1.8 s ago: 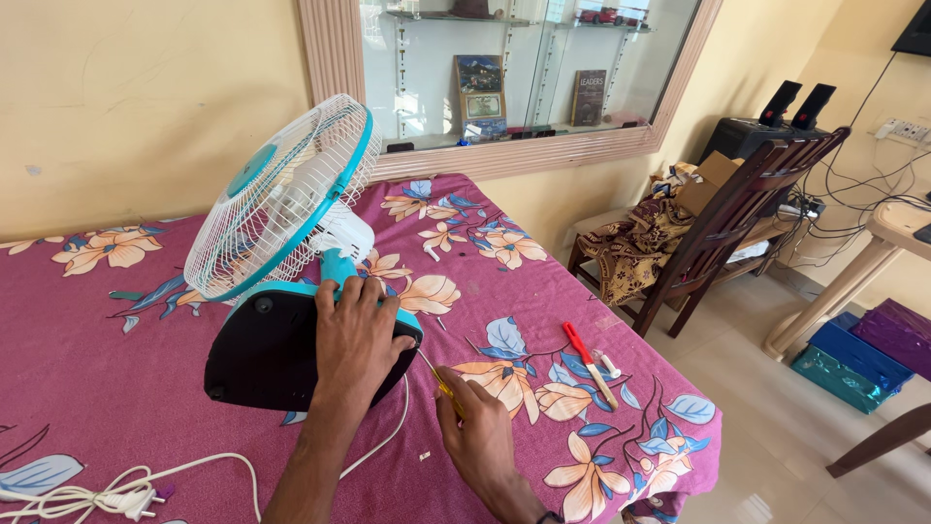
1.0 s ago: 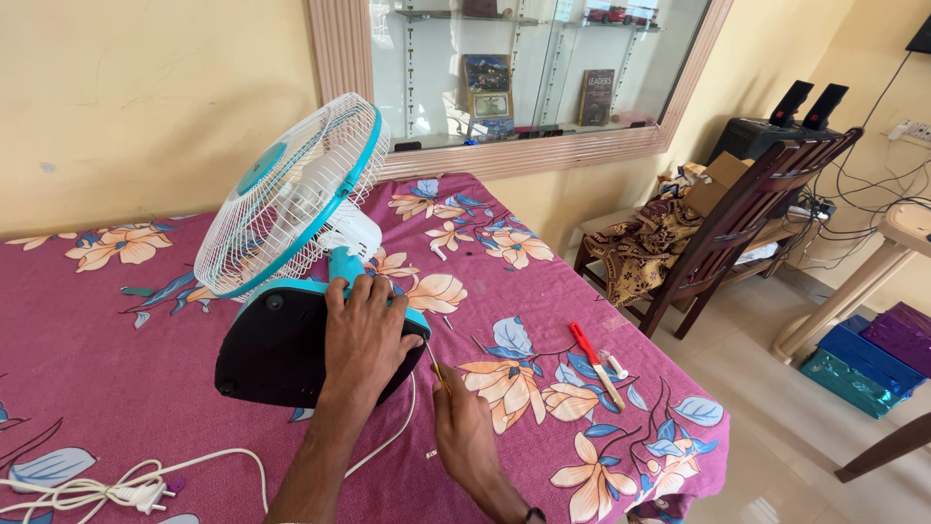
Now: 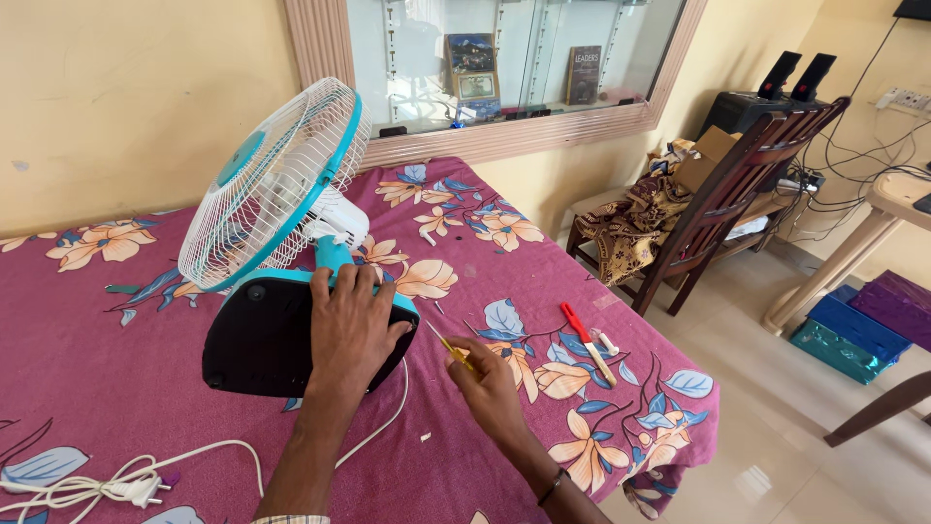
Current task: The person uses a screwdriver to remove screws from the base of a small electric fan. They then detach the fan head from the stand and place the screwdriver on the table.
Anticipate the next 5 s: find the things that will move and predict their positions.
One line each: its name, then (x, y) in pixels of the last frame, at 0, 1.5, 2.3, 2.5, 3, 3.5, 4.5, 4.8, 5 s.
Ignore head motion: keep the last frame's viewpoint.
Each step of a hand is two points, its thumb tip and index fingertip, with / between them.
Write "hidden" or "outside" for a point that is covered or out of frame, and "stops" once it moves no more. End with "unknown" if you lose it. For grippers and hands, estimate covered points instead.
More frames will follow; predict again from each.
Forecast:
yellow-handled screwdriver: (455, 352) (438, 359) (435, 357) (431, 354) (436, 356) (447, 362) (434, 355) stops
right hand: (449, 360)/(444, 339) (440, 369)/(435, 342) (435, 362)/(435, 340) (434, 358)/(431, 344) (452, 354)/(422, 346) (444, 370)/(441, 341) (431, 355)/(426, 334) (445, 356)/(428, 345) (448, 359)/(428, 345)

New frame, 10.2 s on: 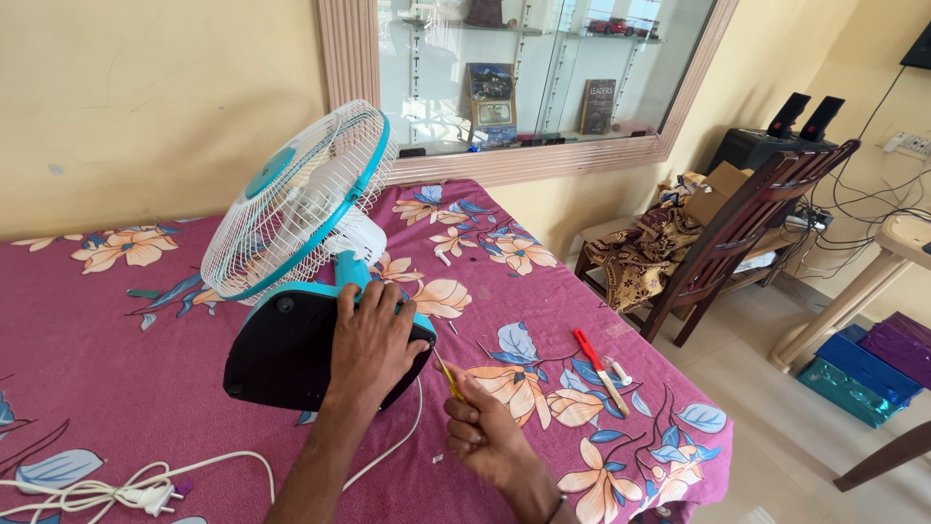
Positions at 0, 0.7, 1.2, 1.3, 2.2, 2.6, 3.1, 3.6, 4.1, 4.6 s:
right hand: (467, 378)/(448, 367) (456, 378)/(450, 351) (454, 374)/(449, 351) (452, 373)/(445, 352) (452, 376)/(427, 360) (463, 379)/(444, 386) (462, 392)/(458, 359) (463, 388)/(457, 355) (452, 382)/(453, 362) (450, 377)/(444, 363)

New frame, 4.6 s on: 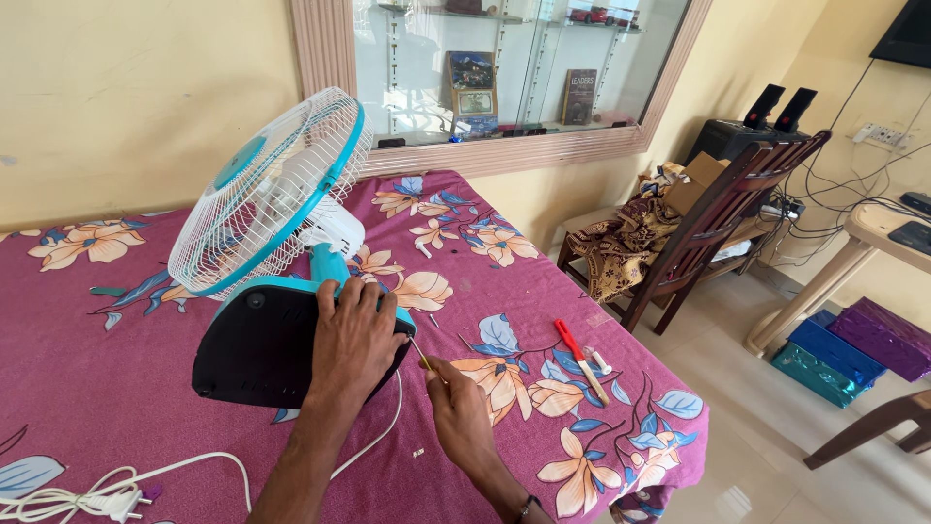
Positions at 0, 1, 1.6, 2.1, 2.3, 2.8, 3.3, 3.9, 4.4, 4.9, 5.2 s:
yellow-handled screwdriver: (428, 365) (452, 349) (441, 373) (436, 372) (437, 371) (433, 373) (425, 371) (417, 374) (440, 357) (432, 368) (433, 369)
right hand: (432, 372)/(426, 358) (461, 358)/(441, 359) (441, 386)/(438, 354) (438, 384)/(433, 352) (440, 378)/(434, 349) (435, 377)/(431, 351) (430, 374)/(424, 359) (430, 372)/(406, 362) (440, 360)/(429, 351) (430, 375)/(423, 344) (429, 376)/(423, 344)

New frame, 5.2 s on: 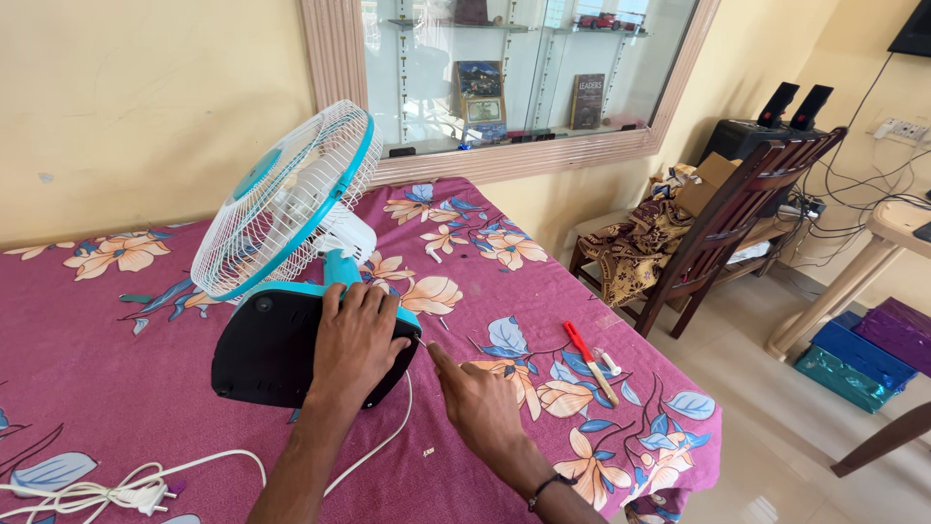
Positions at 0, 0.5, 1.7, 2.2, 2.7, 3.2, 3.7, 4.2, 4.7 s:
yellow-handled screwdriver: (442, 367) (448, 365) (428, 366) (444, 363) (473, 358) (464, 364) (442, 366) stops
right hand: (439, 373)/(432, 343) (451, 377)/(435, 339) (442, 359)/(421, 355) (455, 359)/(429, 362) (467, 364)/(473, 346) (455, 368)/(457, 347) (438, 376)/(438, 350) stops

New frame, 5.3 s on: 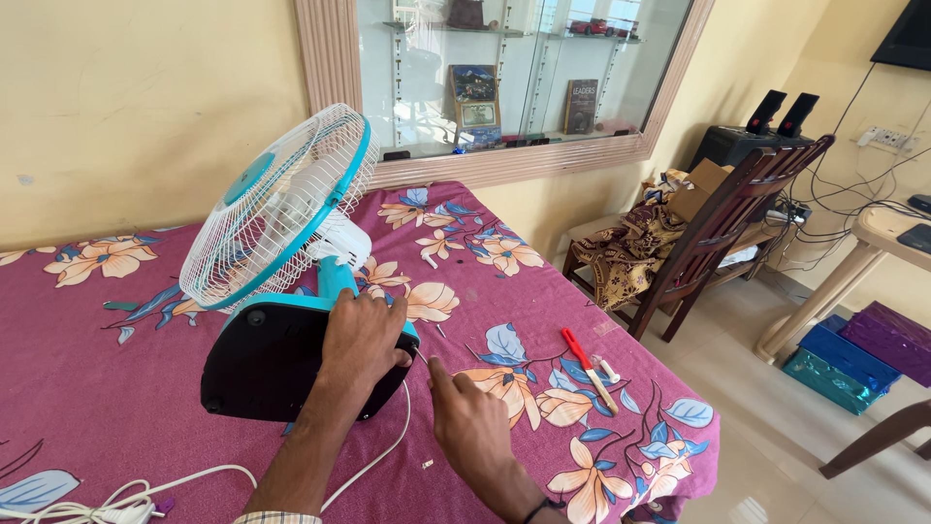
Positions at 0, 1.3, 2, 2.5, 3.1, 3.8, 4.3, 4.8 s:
left hand: (407, 367)/(386, 312) (403, 361)/(390, 313) (405, 368)/(389, 302) (405, 368)/(391, 301) (404, 366)/(387, 312) (400, 360)/(388, 315) (408, 365)/(399, 313) (309, 361)/(220, 330)
right hand: (432, 387)/(435, 360) (437, 376)/(412, 374) (437, 386)/(431, 354) (433, 387)/(428, 354) (429, 379)/(426, 357) (438, 375)/(411, 371) (458, 374)/(437, 374) (448, 393)/(443, 364)

